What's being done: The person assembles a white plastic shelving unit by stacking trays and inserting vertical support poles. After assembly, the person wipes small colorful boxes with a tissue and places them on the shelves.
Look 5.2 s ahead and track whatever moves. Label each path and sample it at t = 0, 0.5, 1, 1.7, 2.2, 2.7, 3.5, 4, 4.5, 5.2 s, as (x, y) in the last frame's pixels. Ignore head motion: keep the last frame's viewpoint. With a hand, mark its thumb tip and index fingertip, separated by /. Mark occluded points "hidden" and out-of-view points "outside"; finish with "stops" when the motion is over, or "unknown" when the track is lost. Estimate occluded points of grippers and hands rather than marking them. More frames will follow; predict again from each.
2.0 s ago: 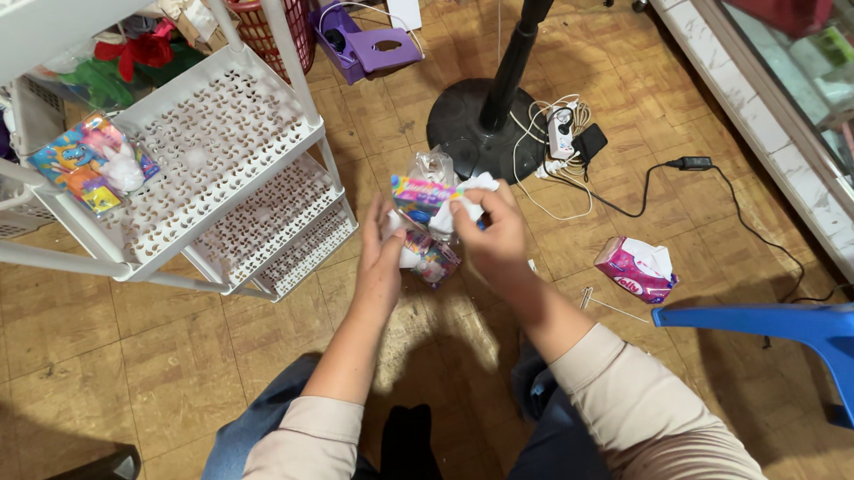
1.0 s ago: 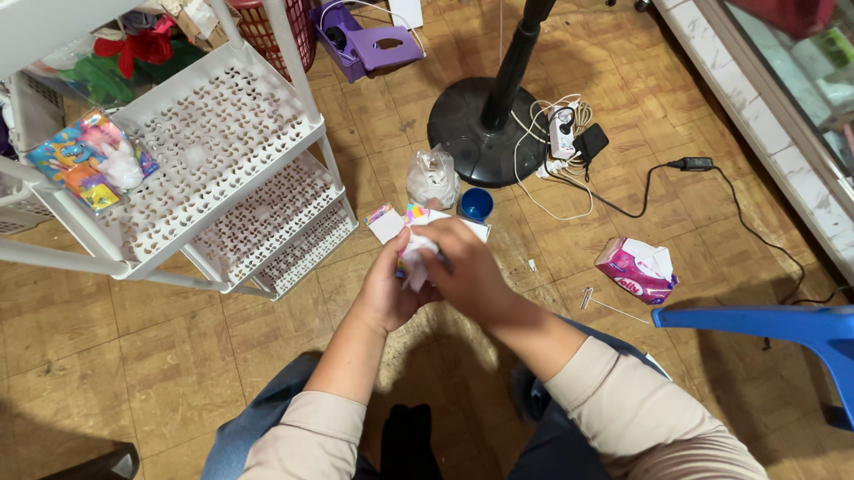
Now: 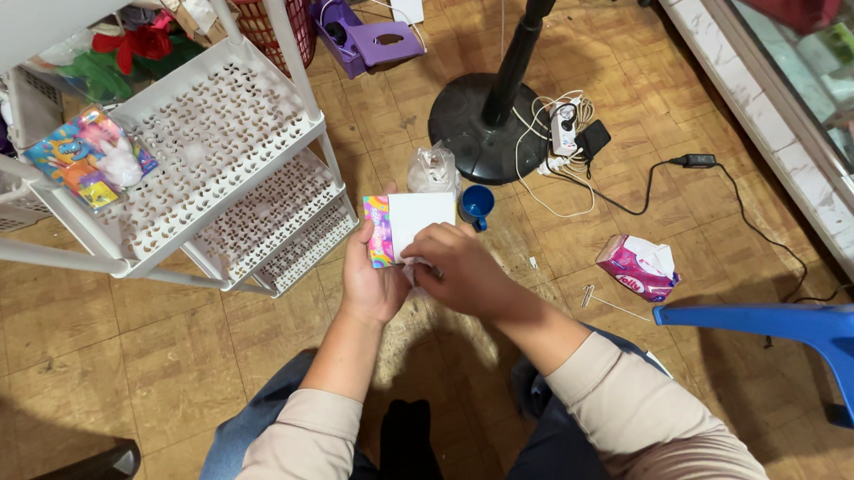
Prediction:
colorful craft kit packet with white back: (410, 228) (432, 230) (417, 235) (436, 250) (435, 257) (441, 200) (414, 220) (456, 177) (434, 191) (431, 191)
crumpled white tissue: (414, 271) (422, 254) (452, 211) (449, 200) (437, 206) (385, 205) (376, 233) (379, 215) (379, 207) (381, 203)
left hand: (371, 218)/(401, 190) (407, 243)/(427, 213) (406, 247)/(413, 199) (418, 263)/(431, 218) (404, 257)/(434, 225) (375, 221)/(388, 201) (401, 231)/(373, 201) (366, 222)/(367, 210) (394, 228)/(379, 212) (385, 227)/(399, 210)
right hand: (418, 269)/(410, 253) (434, 241)/(421, 212) (452, 223)/(436, 196) (458, 208)/(449, 186) (459, 208)/(451, 205) (450, 214)/(473, 157) (429, 229)/(429, 225) (473, 193)/(464, 185) (445, 220)/(436, 197) (445, 218)/(441, 203)

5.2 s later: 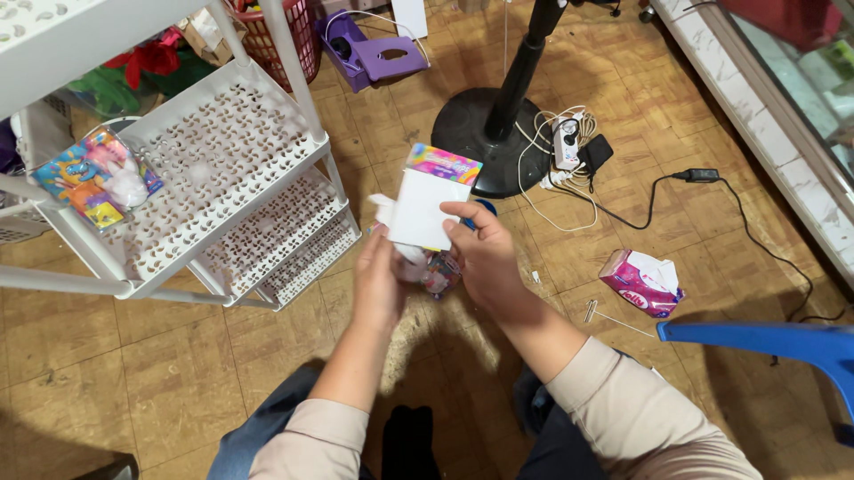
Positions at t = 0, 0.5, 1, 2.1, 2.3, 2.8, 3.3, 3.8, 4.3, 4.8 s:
colorful craft kit packet with white back: (434, 199) (438, 197) (421, 200) (402, 234) (399, 235) (410, 214) (220, 155) (188, 173) (135, 171) (135, 171)
crumpled white tissue: (384, 209) (429, 205) (407, 197) (367, 228) (365, 229) (363, 249) (373, 241) (364, 235) (360, 239) (358, 252)
left hand: (388, 233)/(402, 217) (430, 255)/(430, 214) (428, 250)/(427, 210) (386, 230)/(393, 230) (385, 230)/(392, 229) (339, 228)/(369, 228) (355, 232)/(377, 223) (342, 225)/(358, 218) (333, 222)/(354, 214) (335, 236)/(352, 228)
right hand: (447, 225)/(444, 211) (470, 208)/(440, 199) (448, 226)/(429, 210) (445, 226)/(423, 218) (448, 210)/(431, 212) (462, 199)/(454, 193) (332, 146)/(328, 150) (244, 137)/(258, 145) (272, 138)/(264, 123) (397, 189)/(390, 194)

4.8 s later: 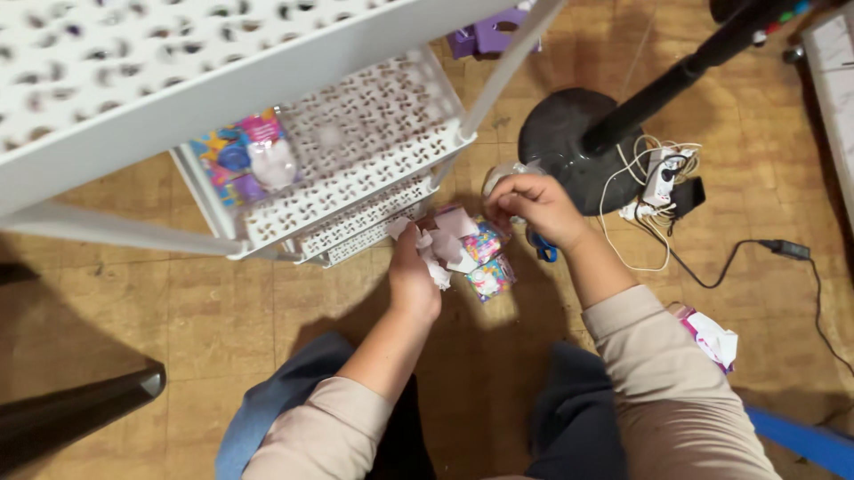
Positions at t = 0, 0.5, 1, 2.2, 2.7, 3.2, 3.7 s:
crumpled white tissue: (430, 251) (442, 239) (420, 239) (477, 282) (487, 278) (489, 295) (501, 285)
colorful craft kit packet with white back: (462, 259) (462, 259) (464, 249) (499, 251) (505, 251) (492, 268) (509, 269)
left hand: (411, 226)/(431, 223) (414, 220)/(431, 214) (394, 223)/(416, 218) (456, 229)/(492, 231) (467, 242)/(486, 237) (436, 229)/(445, 212) (452, 233)/(479, 233)
right hand: (497, 202)/(488, 205) (461, 256)/(455, 240) (466, 250)/(462, 233) (504, 290)/(494, 267) (471, 283)/(481, 261) (501, 298)/(490, 284) (490, 280)/(492, 262)

